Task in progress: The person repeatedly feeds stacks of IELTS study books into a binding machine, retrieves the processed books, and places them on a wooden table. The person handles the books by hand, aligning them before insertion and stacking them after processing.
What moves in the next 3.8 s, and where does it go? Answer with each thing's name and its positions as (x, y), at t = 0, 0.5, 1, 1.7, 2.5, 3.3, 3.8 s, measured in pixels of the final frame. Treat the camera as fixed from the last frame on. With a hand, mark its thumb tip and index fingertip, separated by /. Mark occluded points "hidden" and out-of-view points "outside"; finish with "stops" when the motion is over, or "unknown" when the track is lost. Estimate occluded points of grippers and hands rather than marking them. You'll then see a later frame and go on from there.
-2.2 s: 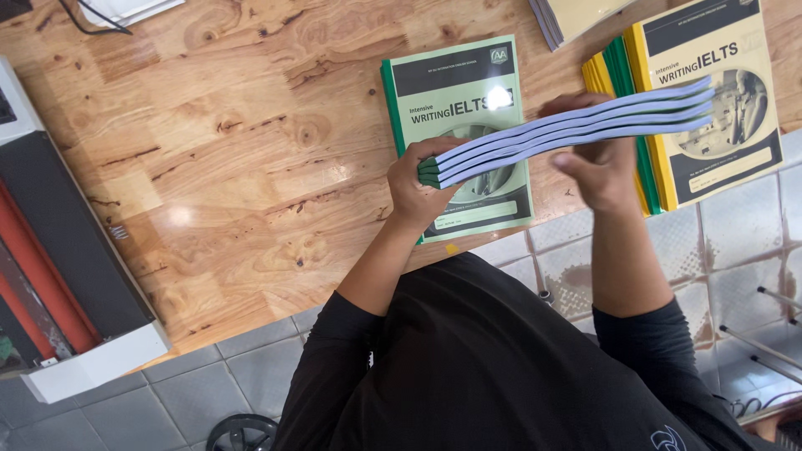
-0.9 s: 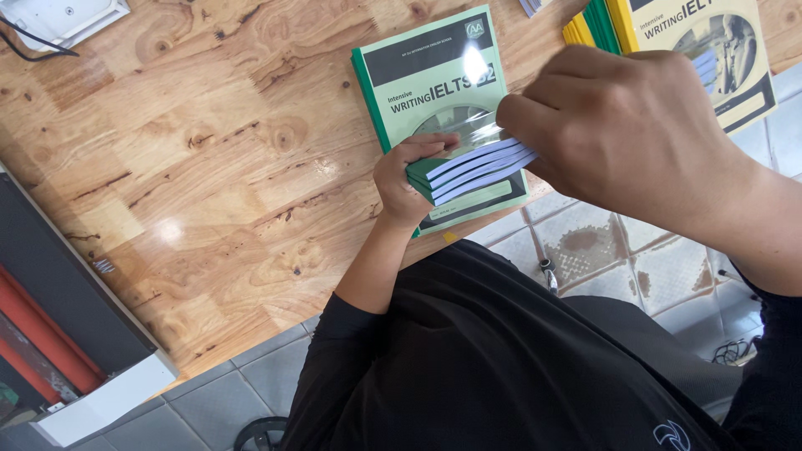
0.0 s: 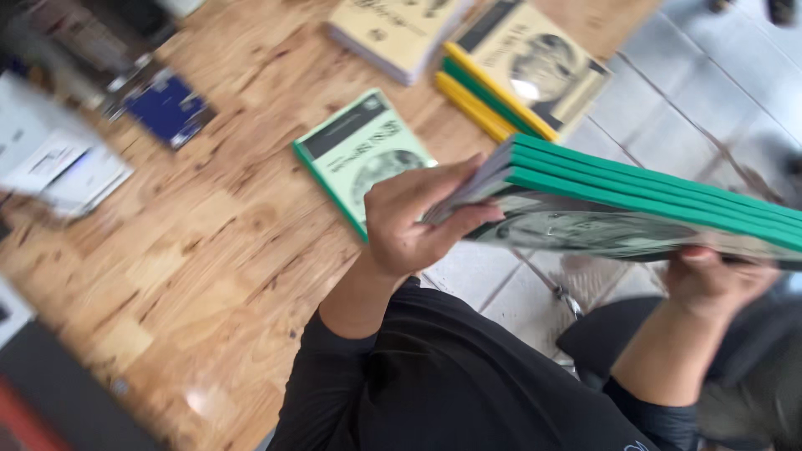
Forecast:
stack of green Speaking IELTS books: (639, 207) outside outside outside outside outside outside
left hand: (497, 216)/(476, 156) outside outside outside outside outside outside
right hand: (690, 253)/(712, 226) outside outside outside outside outside outside

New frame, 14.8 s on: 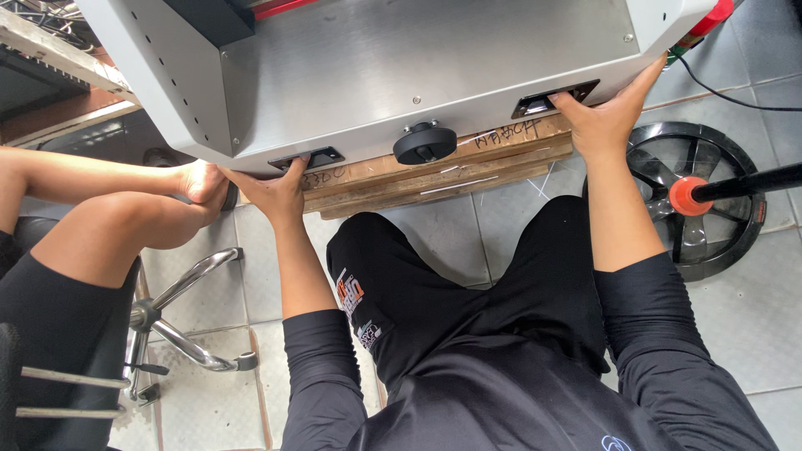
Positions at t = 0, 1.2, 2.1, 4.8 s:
left hand: (305, 154)/(217, 148) (306, 153)/(215, 147) (305, 154)/(217, 148) (280, 157)/(224, 143)

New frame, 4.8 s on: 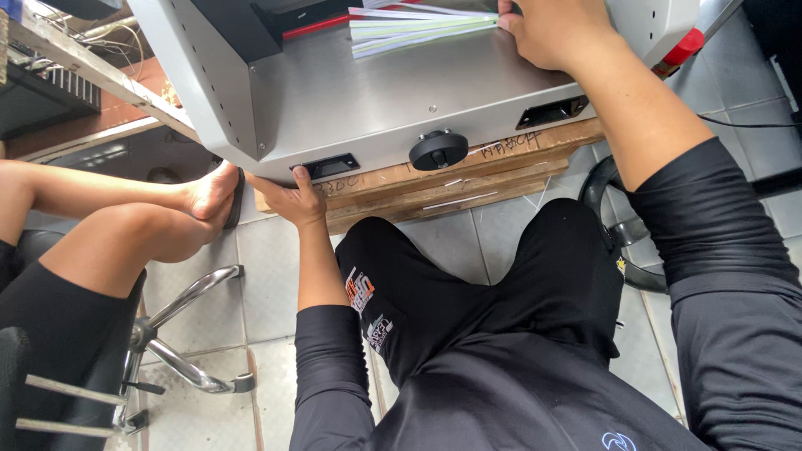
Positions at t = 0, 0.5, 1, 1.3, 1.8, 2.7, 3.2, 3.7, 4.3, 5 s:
bunch of trimmed paper strips: hidden (426, 37) (419, 41) (417, 42) (470, 64) (523, 94) (798, 59) hidden hidden hidden
left hand: (301, 167)/(245, 154) (301, 166)/(243, 154) (302, 166)/(243, 153) (303, 167)/(244, 154) (301, 168)/(245, 156) (295, 176)/(242, 165) (274, 201)/(219, 197) (271, 188)/(239, 174) unknown

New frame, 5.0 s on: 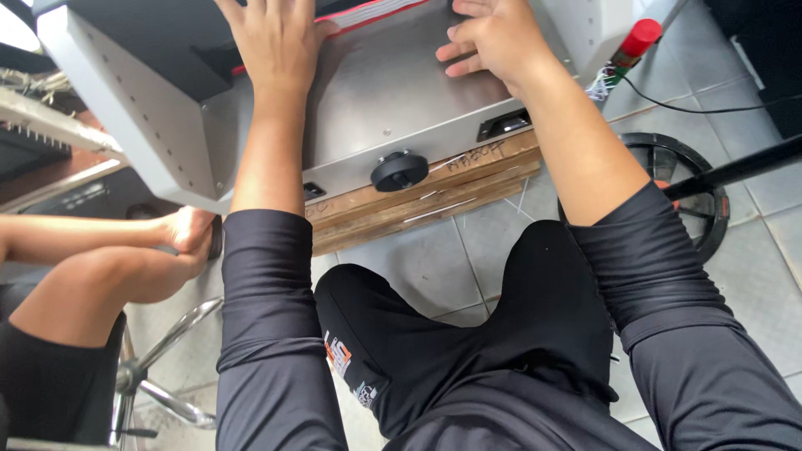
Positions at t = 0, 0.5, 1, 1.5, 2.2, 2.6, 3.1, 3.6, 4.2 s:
stack of green Speaking IELTS books: (370, 11) (352, 23) (350, 21) (365, 40) (417, 107) (409, 104) (395, 81) (372, 101) hidden
right hand: (458, 29)/outside (424, 39)/(413, 23) (424, 38)/(409, 6) (440, 39)/(438, 30) (504, 233)/(518, 153) (520, 134)/(485, 154) (507, 165)/(490, 175) (485, 146)/(474, 127) outside

